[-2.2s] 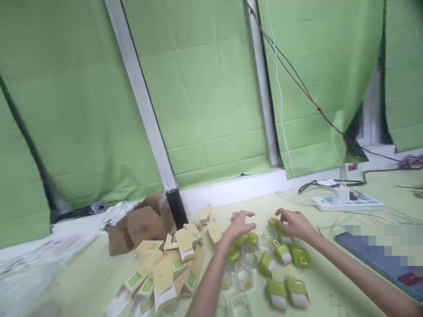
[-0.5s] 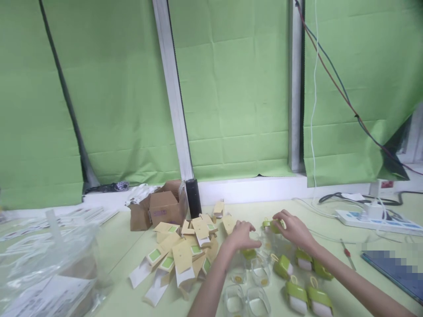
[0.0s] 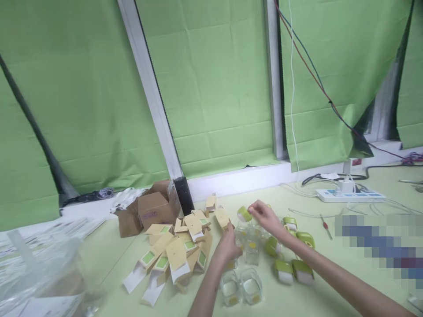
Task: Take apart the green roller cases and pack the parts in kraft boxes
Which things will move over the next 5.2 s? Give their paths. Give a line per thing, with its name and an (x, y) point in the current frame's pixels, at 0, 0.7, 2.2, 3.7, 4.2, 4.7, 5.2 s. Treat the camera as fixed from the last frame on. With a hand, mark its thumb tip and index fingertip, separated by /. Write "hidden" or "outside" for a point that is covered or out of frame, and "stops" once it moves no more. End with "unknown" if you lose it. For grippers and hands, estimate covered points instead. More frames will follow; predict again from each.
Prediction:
red-handled screwdriver: (326, 226) hidden (288, 261) (275, 254) (256, 241) (264, 225) (274, 222)
green roller case: (245, 214) (296, 232) (249, 265) (256, 250) (243, 235) (247, 221) (259, 227)
pale pink roller insert: hidden hidden (254, 269) hidden hidden (257, 228) hidden
left hand: (244, 245)/(239, 231) (306, 253)/(283, 219) (247, 256)/(249, 250) (267, 259)/(255, 240) (257, 241)/(245, 234) (256, 221)/(245, 217) (260, 229)/(256, 222)
right hand: (248, 208)/(247, 209) (299, 222)/(299, 227) (278, 263)/(274, 260) (277, 261)/(268, 263) (260, 242)/(259, 252) (264, 225)/(263, 235) (259, 231)/(262, 240)

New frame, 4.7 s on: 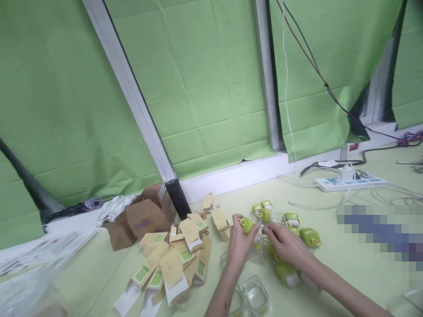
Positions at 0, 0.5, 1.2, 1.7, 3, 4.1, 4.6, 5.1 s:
red-handled screwdriver: (266, 227) (276, 224) (291, 219) (288, 223) (285, 258) (287, 269) (279, 245) (286, 268)
green roller case: (247, 225) (259, 233) (253, 233) (239, 243) stops
green roller case: (286, 272) (286, 272) (286, 272) (276, 264) (254, 260) (263, 272) (251, 258) (268, 267)
white roller insert: (292, 279) (292, 279) (292, 279) hidden (262, 260) (270, 272) hidden hidden
left hand: (257, 225)/(245, 220) (262, 235)/(257, 225) (264, 240)/(255, 222) (287, 280)/(280, 253) (270, 266)/(256, 250) (269, 268)/(264, 264) (251, 247)/(249, 244) (270, 263)/(272, 255)
right hand: (265, 228)/(265, 238) (261, 236)/(265, 247) (288, 225)/(283, 224) (288, 223)/(277, 225) (278, 257)/(279, 269) (267, 287)/(269, 274) (268, 259)/(262, 244) (279, 279)/(288, 277)

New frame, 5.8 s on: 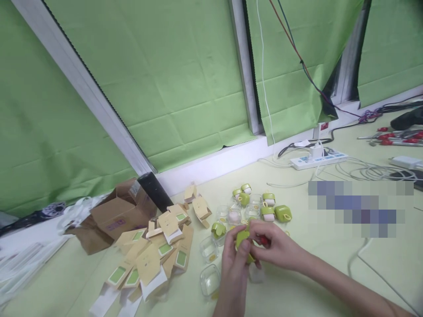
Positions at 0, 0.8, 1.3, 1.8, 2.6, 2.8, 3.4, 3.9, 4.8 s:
red-handled screwdriver: (262, 240) (291, 218) (272, 236) (247, 257) (272, 228) (265, 231) (268, 244) (267, 251) (249, 233)
green roller case: (243, 243) (246, 249) (248, 253) (248, 253) (248, 253) (248, 253) hidden hidden hidden
green roller case: (282, 246) (280, 246) (238, 240) (229, 257) (218, 241) (233, 245) (251, 246) (251, 254) hidden
green roller case: (283, 213) (283, 213) (283, 213) (283, 213) (283, 213) (283, 213) (283, 213) (283, 213) (239, 241)
pale pink roller insert: hidden hidden (244, 247) (251, 238) (260, 227) (260, 234) hidden hidden (267, 253)
left hand: (245, 240)/(244, 228) (287, 253)/(272, 222) (237, 228)/(239, 226) (240, 259)/(230, 243) (220, 238)/(219, 229) (233, 242)/(231, 235) (258, 249)/(253, 234) (258, 254)/(253, 241) (248, 249)/(234, 233)
right hand: (252, 248)/(261, 251) (280, 217)/(276, 216) (270, 238)/(267, 246) (243, 258)/(246, 277) (257, 237)/(257, 234) (258, 239)/(255, 226) (259, 253)/(264, 257) (258, 263)/(261, 261) (246, 235)/(244, 240)

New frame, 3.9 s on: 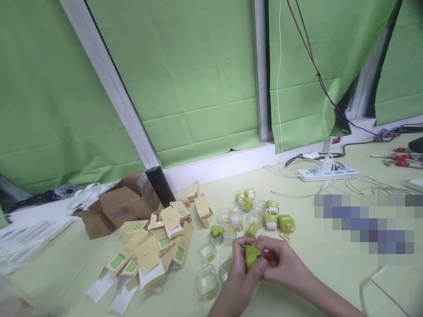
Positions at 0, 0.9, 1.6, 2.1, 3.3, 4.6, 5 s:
red-handled screwdriver: (268, 256) (252, 235) (251, 250) (257, 238) (266, 247) (269, 218) (262, 231)
green roller case: (286, 224) (238, 244) (235, 247) (240, 239) (250, 250) (233, 247) hidden
green roller case: (271, 221) (271, 221) (271, 221) (271, 221) (271, 221) (270, 217) (230, 246)
white roller insert: hidden hidden hidden (246, 258) (235, 234) stops
left hand: (259, 257)/(255, 244) (249, 251)/(236, 234) (245, 252)/(232, 236) (262, 276)/(235, 228) (259, 262)/(248, 248) (238, 245)/(233, 227) (237, 242)/(233, 235)
right hand: (258, 267)/(261, 266) (249, 237)/(246, 242) (248, 246)/(254, 266) (251, 240)/(256, 257) (254, 256)/(266, 256) (265, 220)/(275, 221) (253, 229)/(251, 240)

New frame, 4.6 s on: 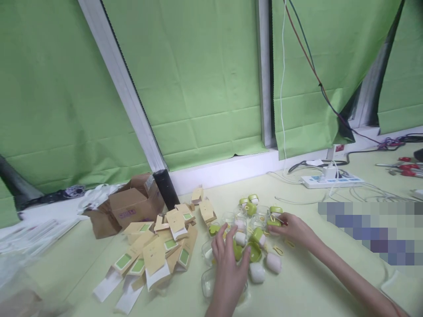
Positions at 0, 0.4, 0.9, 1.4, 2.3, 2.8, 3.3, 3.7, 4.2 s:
red-handled screwdriver: (274, 223) (268, 236) (257, 259) (260, 255) (257, 261) (261, 265) (266, 263) (272, 241) (274, 257)
green roller case: (275, 222) (237, 248) (234, 249) (243, 257) (238, 251) (243, 258) (242, 249) (238, 247) (255, 248)
pale pink roller insert: hidden (242, 255) hidden hidden hidden hidden (254, 261) (262, 242) hidden
left hand: (243, 248)/(239, 230) (243, 243)/(238, 238) (244, 247)/(238, 239) (260, 266)/(247, 248) (247, 249)/(238, 238) (256, 264)/(243, 247) (242, 246)/(235, 236) (234, 241)/(234, 240) (259, 261)/(255, 238)
right hand: (270, 225)/(280, 227) (259, 232)/(257, 244) (251, 257)/(260, 281) (255, 254)/(274, 276) (252, 256)/(264, 283) (256, 262)/(266, 289) (249, 264)/(247, 244) (259, 243)/(254, 231) (261, 260)/(271, 270)

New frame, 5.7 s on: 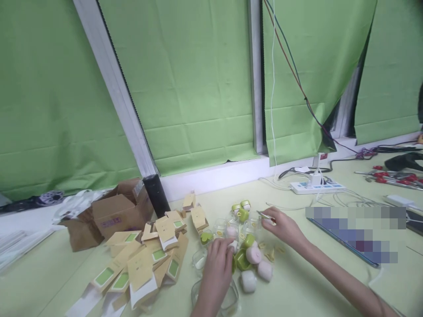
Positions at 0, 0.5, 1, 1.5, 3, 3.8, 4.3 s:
red-handled screwdriver: (268, 218) (264, 233) (251, 253) (246, 259) (260, 260) (261, 264) (276, 234)
green roller case: (270, 216) (250, 232) (226, 250) (228, 255) (242, 258) (241, 262) (231, 253)
left hand: (232, 248)/(235, 242) (240, 245)/(229, 229) (230, 256)/(222, 238) (237, 254)/(225, 244) (248, 269)/(235, 242) (252, 273)/(240, 257) (238, 257)/(229, 245)
right hand: (263, 222)/(258, 218) (252, 241)/(248, 226) (247, 250)/(255, 267) (245, 251)/(252, 272) (249, 265)/(259, 275) (249, 272)/(261, 275) (262, 243)/(261, 245)

